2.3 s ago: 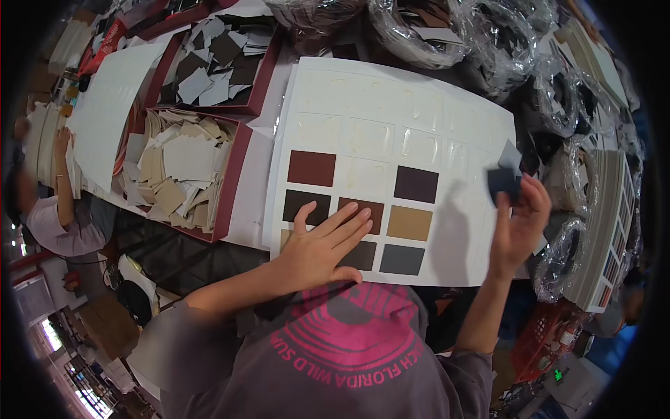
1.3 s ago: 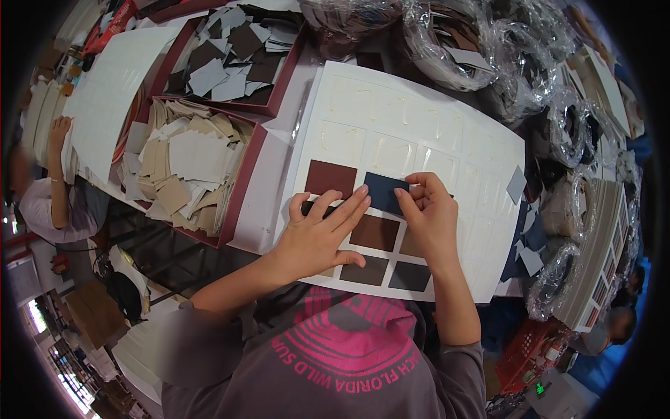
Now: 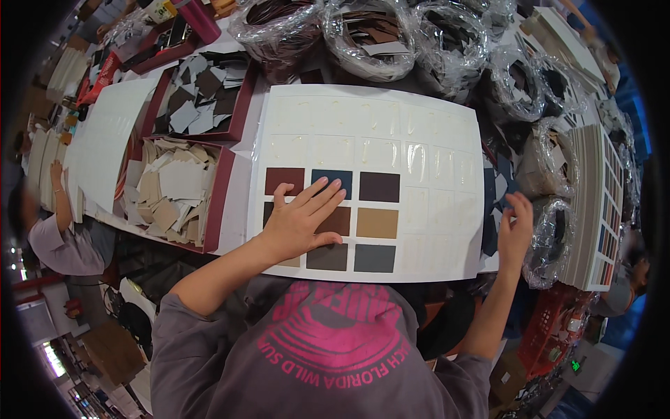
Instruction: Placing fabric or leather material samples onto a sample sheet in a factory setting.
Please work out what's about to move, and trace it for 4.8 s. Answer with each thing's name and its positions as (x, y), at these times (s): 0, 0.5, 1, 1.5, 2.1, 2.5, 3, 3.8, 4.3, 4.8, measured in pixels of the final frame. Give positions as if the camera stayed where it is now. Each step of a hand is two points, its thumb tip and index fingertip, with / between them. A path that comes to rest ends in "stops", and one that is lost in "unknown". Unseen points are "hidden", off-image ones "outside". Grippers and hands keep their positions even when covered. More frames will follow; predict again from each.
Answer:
white sample sheet: (372, 181) (364, 186) (408, 78) outside hidden hidden hidden hidden hidden hidden
navy blue swatch: (332, 183) (304, 186) (295, 91) outside hidden hidden hidden hidden hidden hidden
white sample sheet: (105, 136) (105, 136) (105, 136) (105, 136) (105, 136) (109, 139) (111, 142) (333, 163) (371, 176) (364, 172)
left hand: (340, 240)/(340, 194) (228, 194)/(238, 185) (217, 144)/(226, 130) (371, 0)/(379, 4) (101, 200)/(97, 200) (112, 204)/(116, 196) (128, 212)/(124, 176) (343, 308)/(357, 279) (273, 253)/(286, 257) (315, 293)/(311, 284)
right hand: (509, 213)/(511, 196) (467, 235)/(468, 236) (498, 219)/(486, 215) (489, 407)/(507, 410) outside outside (333, 407)/(320, 400) (449, 231)/(438, 212) (501, 225)/(507, 216) (560, 231)/(563, 225)

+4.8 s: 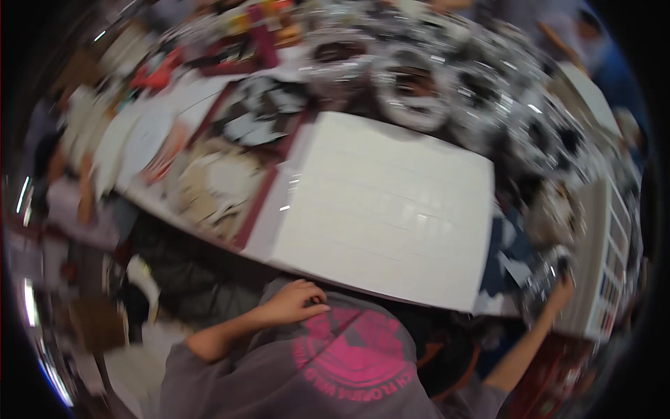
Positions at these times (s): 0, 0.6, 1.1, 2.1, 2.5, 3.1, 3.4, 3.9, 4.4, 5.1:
slate gray swatch: (563, 267) (475, 264) (377, 272) stops
beige swatch: hidden hidden (232, 179) (350, 306) (344, 295) (299, 245) stops
left hand: (325, 307)/(323, 300) (229, 199)/(224, 175) (223, 189)/(225, 179) (337, 303)/(340, 299) (325, 296)/(331, 291) (287, 241)/(287, 238) (290, 244)/(288, 239) (288, 246)/(283, 231) (283, 248)/(279, 228) (258, 145)/(241, 135)
right hand: (561, 276)/(564, 271) (490, 274)/(488, 264) (393, 276)/(397, 275) (392, 274)/(406, 264) (393, 274)/(403, 262) (396, 276)/(400, 268) (398, 277)/(400, 270) (397, 276)/(399, 269) (395, 274)/(397, 268) (399, 269)/(403, 259)

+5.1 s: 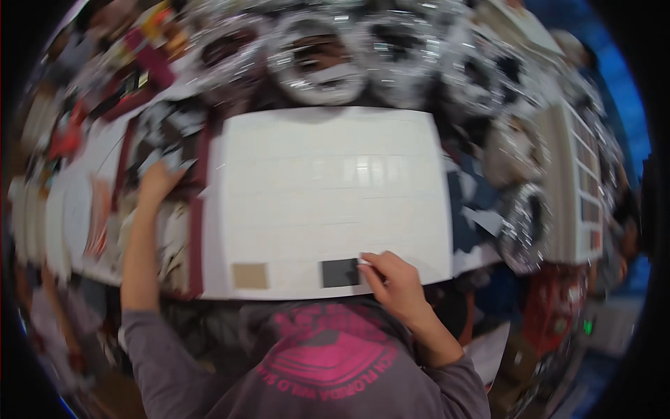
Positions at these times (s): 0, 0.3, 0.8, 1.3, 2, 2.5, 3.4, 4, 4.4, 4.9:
dark brown swatch: hidden (157, 162) (253, 253) (256, 240) stops
mustard tan swatch: hidden hidden (523, 131) (500, 198) (460, 222) (362, 249) (340, 236) stops
left hand: (183, 172)/(164, 166) (157, 173)/(152, 169) (238, 248)/(235, 243) (244, 237)/(241, 234) (245, 247)/(233, 229) (276, 281)/(257, 246) (340, 300)/(328, 253) (350, 284)/(352, 234) (217, 248)/(211, 217) (218, 170)/(205, 142)
right hand: (365, 268)/(366, 257) (497, 181)/(498, 180) (528, 137)/(531, 134) (509, 203)/(529, 186) (480, 230)/(493, 202) (388, 242)/(387, 236) (355, 237)/(365, 221) (420, 224)/(426, 217) (493, 100)/(490, 94) (481, 87)/(480, 81)

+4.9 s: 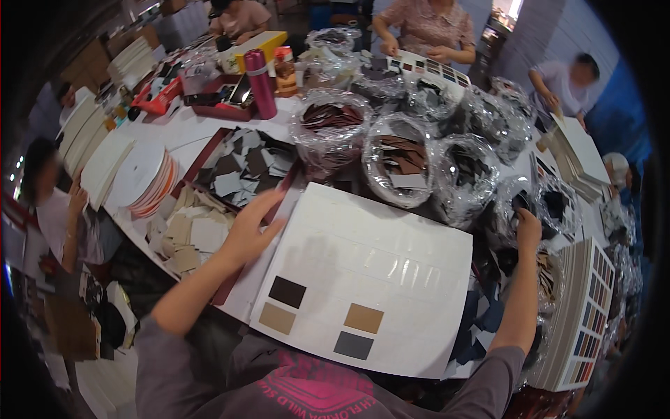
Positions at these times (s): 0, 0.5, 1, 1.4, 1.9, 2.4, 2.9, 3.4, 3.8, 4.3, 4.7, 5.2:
dark purple swatch: hidden (520, 204) (522, 222) (406, 296) (375, 291) stops
maroon swatch: hidden hidden (330, 117) (315, 187) (317, 331) (340, 324) (342, 323) (286, 264) (299, 266) stops
left hand: (284, 220)/(283, 192) (324, 125)/(321, 122) (326, 116)/(323, 114) (299, 181)/(303, 178) (312, 325)/(319, 321) (339, 319)/(344, 312) (339, 315)/(343, 308) (275, 259)/(273, 256) (290, 259)/(287, 258) (288, 261)/(284, 253) (285, 271)/(281, 254) (305, 310)/(305, 272)
right hand: (522, 217)/(523, 211) (520, 215)/(524, 204) (526, 230)/(527, 222) (427, 297)/(426, 287) (389, 290)/(392, 289) (386, 291)/(393, 286) (386, 293)/(397, 281) (398, 301)/(402, 291) (403, 313)/(407, 305) (398, 314)/(402, 307) (397, 316)/(400, 309) (395, 318)/(399, 311)

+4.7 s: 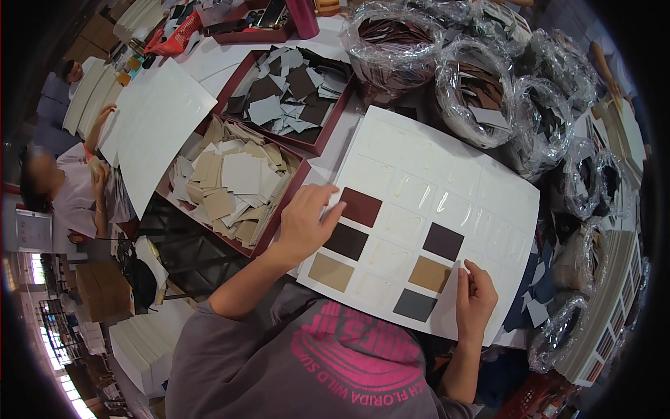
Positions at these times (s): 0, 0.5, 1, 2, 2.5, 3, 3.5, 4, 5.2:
chestnut brown swatch: hidden hidden hidden (392, 190) (388, 259) stops
dark olive gray swatch: hidden hidden hidden hidden hidden (572, 194) (506, 257) (476, 275) (374, 290)
left hand: (342, 213)/(338, 192) (364, 261)/(366, 214) (471, 134)/(465, 126) (378, 180)/(377, 174) (374, 251)/(372, 247) (378, 253)/(373, 249) (371, 254)/(374, 231) (375, 262)/(378, 242) (347, 332)/(356, 295)
right hand: (463, 273)/(467, 265) (462, 275)/(466, 267) (466, 281)/(472, 272) (541, 115)/(542, 116) (541, 125)/(541, 118) (581, 208)/(588, 200) (515, 271)/(518, 262) (487, 287)/(492, 283) (390, 300)/(395, 297)

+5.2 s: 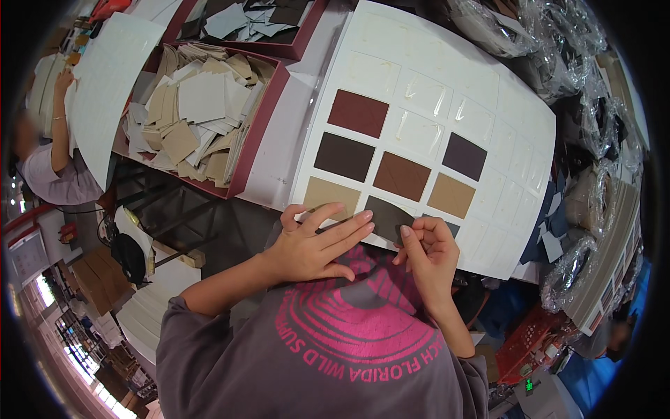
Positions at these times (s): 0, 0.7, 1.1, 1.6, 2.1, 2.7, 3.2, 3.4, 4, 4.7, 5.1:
white sample sheet: (434, 141) (434, 141) (434, 141) (434, 141) (434, 141) (434, 141) (434, 141) (434, 141) (422, 148) hidden hidden
slate gray swatch: (444, 227) (444, 227) (444, 227) (444, 227) (444, 227) (444, 227) (444, 227) (444, 227) (408, 244) hidden hidden
beige swatch: (331, 198) (331, 198) (331, 198) (331, 198) (331, 198) (331, 198) (331, 198) (331, 198) (290, 201) (523, 4) (571, 9)
dark brown swatch: (343, 157) (343, 157) (343, 157) (343, 157) (343, 157) (343, 157) (343, 157) (343, 157) (302, 155) outside outside
mustard tan swatch: (451, 196) (451, 196) (451, 196) (451, 196) (451, 196) (451, 196) (451, 196) (451, 196) (420, 196) hidden hidden
dark purple swatch: (464, 156) (464, 156) (464, 156) (464, 156) (464, 156) (464, 156) (464, 156) (464, 156) (436, 153) hidden hidden
maroon swatch: (358, 113) (358, 113) (358, 113) (358, 113) (358, 113) (358, 113) (358, 113) (358, 113) (314, 107) outside hidden
chestnut brown swatch: (401, 176) (401, 176) (401, 176) (401, 176) (401, 176) (401, 176) (401, 176) (401, 176) (358, 172) outside hidden
dark olive gray swatch: (388, 220) (388, 218) (388, 218) (388, 218) (388, 218) (388, 218) (388, 218) (388, 218) (345, 220) (555, 3) hidden
navy blue swatch: hidden hidden (547, 205) (521, 167) (417, 134) (419, 131) (423, 132) (423, 132) (379, 127) hidden hidden
left hand: (358, 275)/(363, 227) (357, 264)/(359, 226) (357, 254)/(363, 226) (357, 171)/(365, 147) (369, 162)/(372, 141) (388, 195)/(388, 142) (406, 211)/(420, 137) (410, 206)/(429, 141) (274, 108)/(287, 103) outside outside/(285, 1)
right hand: (405, 230)/(411, 226) (439, 224)/(450, 218) (536, 218)/(546, 209) (524, 191)/(538, 180) (432, 148)/(431, 147) (431, 148)/(450, 131) (462, 159)/(476, 146) (489, 184)/(499, 173) (539, 241)/(547, 229) (512, 211)/(510, 202) (508, 206)/(507, 198)

